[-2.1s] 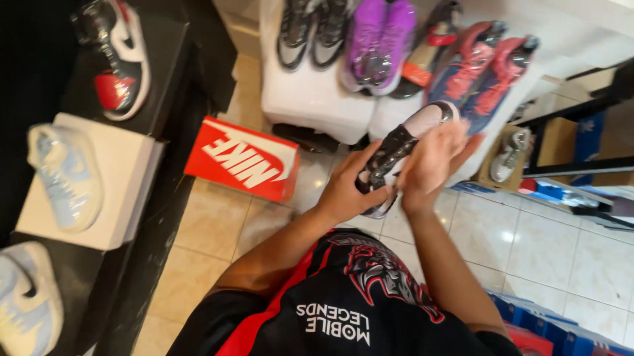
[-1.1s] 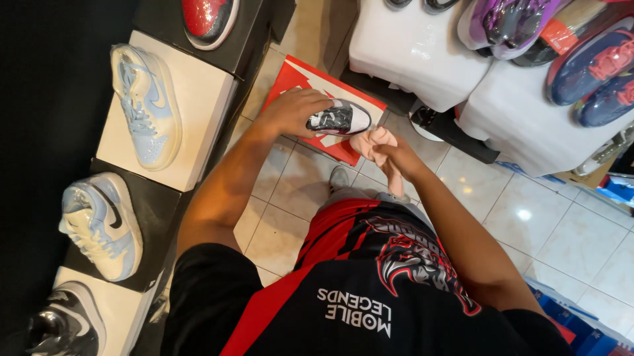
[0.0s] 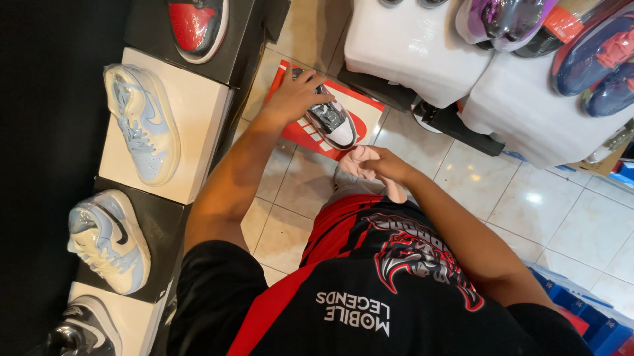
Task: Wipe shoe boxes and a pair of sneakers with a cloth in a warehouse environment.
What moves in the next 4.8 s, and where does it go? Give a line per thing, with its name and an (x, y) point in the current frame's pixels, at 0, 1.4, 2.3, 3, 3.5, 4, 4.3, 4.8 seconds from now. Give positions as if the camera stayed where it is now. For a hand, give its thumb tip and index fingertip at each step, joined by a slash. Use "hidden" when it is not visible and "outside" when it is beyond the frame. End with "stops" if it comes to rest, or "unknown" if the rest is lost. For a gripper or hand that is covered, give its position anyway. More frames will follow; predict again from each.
pink cloth: (365, 164) (464, 180) (552, 295) (449, 285) (399, 289) (439, 298) (444, 304) (438, 318)
black plastic-wrapped sneaker: hidden hidden (470, 306) (470, 306) (470, 306) (470, 306) (469, 305) (463, 320)
left hand: (305, 107)/(329, 100) (367, 121)/(361, 103) (616, 284)/(628, 294) (558, 317)/(555, 322) (505, 316)/(501, 316) (486, 306)/(492, 299) (478, 302)/(487, 305) (477, 318)/(482, 321)
right hand: (360, 168)/(355, 155) (478, 160)/(456, 155) (565, 307)/(558, 290) (452, 300)/(449, 286) (396, 304)/(397, 294) (433, 310)/(433, 299) (441, 312)/(441, 304) (435, 325)/(436, 319)

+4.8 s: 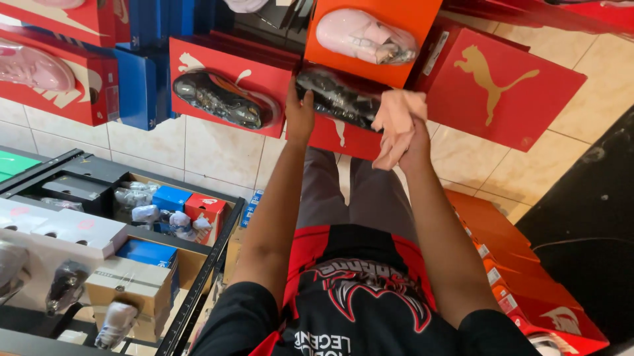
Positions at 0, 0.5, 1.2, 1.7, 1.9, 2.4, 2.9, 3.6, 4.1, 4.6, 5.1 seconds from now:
pink cloth: (398, 123) (410, 75) (372, 150) (376, 190) (430, 189) (584, 145) (504, 66) (556, 94) (565, 95) (596, 89) (580, 87)
black plastic-wrapped sneaker: (339, 97) (347, 42) stops
red Puma shoe box: (342, 124) (342, 124) (341, 121) (344, 160) (398, 154) (524, 107) (539, 107) (532, 106) (534, 105) (519, 108) (512, 102)
left hand: (309, 91)/(292, 76) (314, 69)/(292, 51) (311, 122)/(285, 109) (311, 146)/(290, 134) (351, 143)/(333, 121) (476, 93)/(457, 65) (449, 86)/(453, 64) (414, 70)/(417, 57) (464, 70)/(464, 50) (464, 69)/(459, 50) (477, 66)/(454, 48)
right hand: (404, 113)/(396, 113) (420, 75)/(414, 69) (378, 149)/(381, 135) (386, 187)/(390, 171) (441, 185)/(438, 176) (604, 145)/(601, 132) (477, 96)/(496, 67) (526, 98)/(578, 75) (531, 93)/(582, 74) (560, 87)/(587, 66) (571, 57)/(547, 51)

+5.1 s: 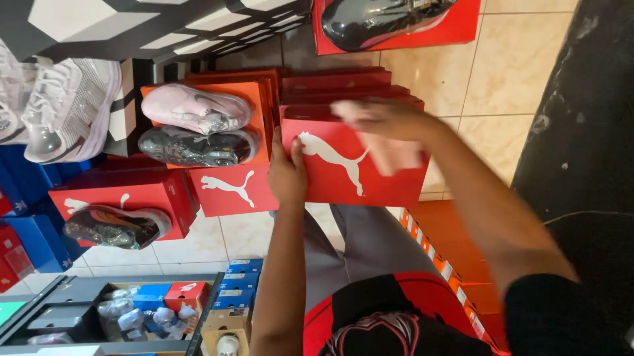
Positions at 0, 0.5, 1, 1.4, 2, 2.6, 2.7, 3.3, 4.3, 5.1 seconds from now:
pink cloth: (381, 138) (363, 133) (338, 133) (330, 128) (317, 125) (321, 151) (386, 163) (406, 171) (410, 215) (375, 189)
left hand: (296, 141)/(277, 128) (296, 136)/(277, 127) (297, 137)/(278, 127) (297, 134)/(280, 125) (259, 161)/(245, 134) (280, 162)/(282, 130) (295, 148)/(286, 124) (307, 139)/(280, 122) (307, 144)/(281, 123) (347, 119)/(331, 117)
right hand: (348, 123)/(348, 111) (340, 130)/(329, 104) (318, 136)/(296, 107) (312, 140)/(299, 104) (302, 154)/(302, 124) (303, 167)/(315, 140) (371, 162)/(392, 141) (413, 140)/(423, 127) (428, 199)/(420, 195) (400, 191)/(399, 178)

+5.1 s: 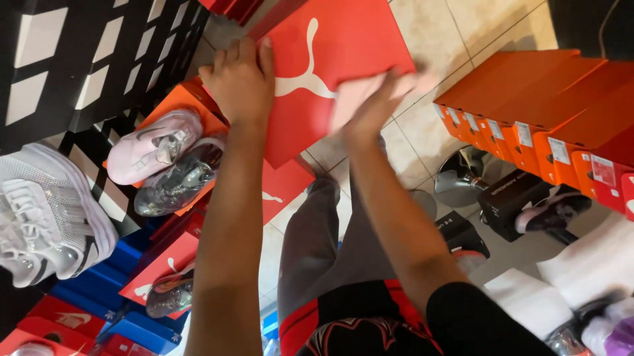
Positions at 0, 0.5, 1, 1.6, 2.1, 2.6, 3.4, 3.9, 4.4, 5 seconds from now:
pink cloth: (365, 97) (374, 93) (351, 110) (324, 197) (290, 111) (229, 91) (268, 159) (250, 137) (198, 81) outside
red Puma shoe box: (312, 74) (322, 70) (320, 75) (320, 72) (307, 68) (318, 65) (320, 69) (325, 71) (296, 33) (316, 35)
left hand: (265, 40)/(253, 54) (268, 42)/(257, 58) (266, 43)/(256, 59) (274, 44)/(262, 46) (308, 146)/(283, 104) (229, 92)/(215, 86) (262, 146)/(249, 136) (249, 141)/(245, 133) (223, 105)/(202, 96) outside
right hand: (389, 76)/(383, 66) (398, 73)/(395, 64) (377, 84)/(373, 83) (317, 184)/(315, 181) (330, 94)/(286, 98) (311, 72)/(294, 25) (310, 73)/(296, 28) (393, 4)/outside outside outside

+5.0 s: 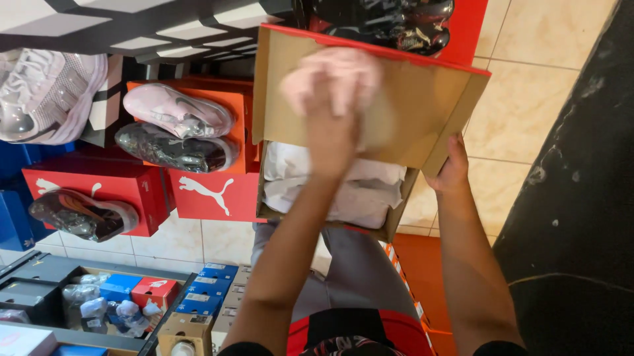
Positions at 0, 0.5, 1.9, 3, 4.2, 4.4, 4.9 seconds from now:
pink cloth: (332, 79) (341, 88) (340, 77) (327, 77) (230, 277) (232, 254) (310, 283)
red Puma shoe box: (352, 163) (348, 161) (348, 157) (345, 159) (346, 202) (338, 192) (379, 229)
left hand: (360, 117)/(360, 82) (373, 114)/(370, 85) (363, 105)/(366, 79) (357, 103)/(354, 76) (218, 257)/(233, 256) (232, 226)/(231, 216) (318, 247)/(320, 238)
right hand: (456, 134)/(444, 110) (455, 133)/(437, 117) (458, 129)/(440, 110) (447, 133)/(435, 112) (475, 223)/(429, 205) (400, 208)/(411, 185) (444, 232)/(446, 215)

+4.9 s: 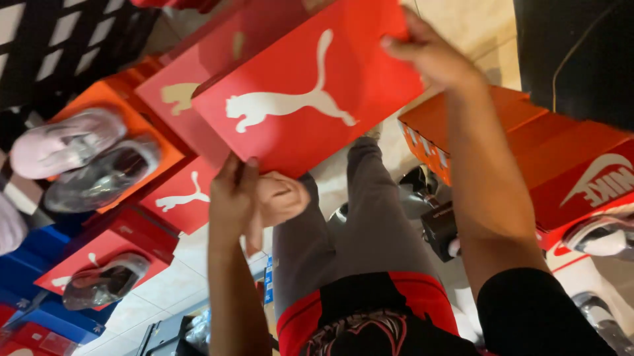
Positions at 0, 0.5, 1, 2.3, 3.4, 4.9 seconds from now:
pink cloth: (277, 201) (404, 124) (400, 122) (357, 181) (220, 209) (207, 76)
red Puma shoe box: (309, 94) (444, 59) (430, 85) (429, 78) stops
red Puma shoe box: (183, 198) (183, 198) (183, 198) (183, 198) (219, 178) (233, 60)
left hand: (254, 160)/(256, 151) (398, 100)/(398, 104) (399, 104)/(395, 114) (348, 159)/(350, 164) (198, 202)/(196, 210) (171, 115)/(147, 87)
right hand: (386, 38)/(381, 18) (494, 29)/(492, 20) (459, 67)/(457, 63) (446, 166)/(427, 165) (238, 170)/(245, 148) (225, 106)/(202, 75)

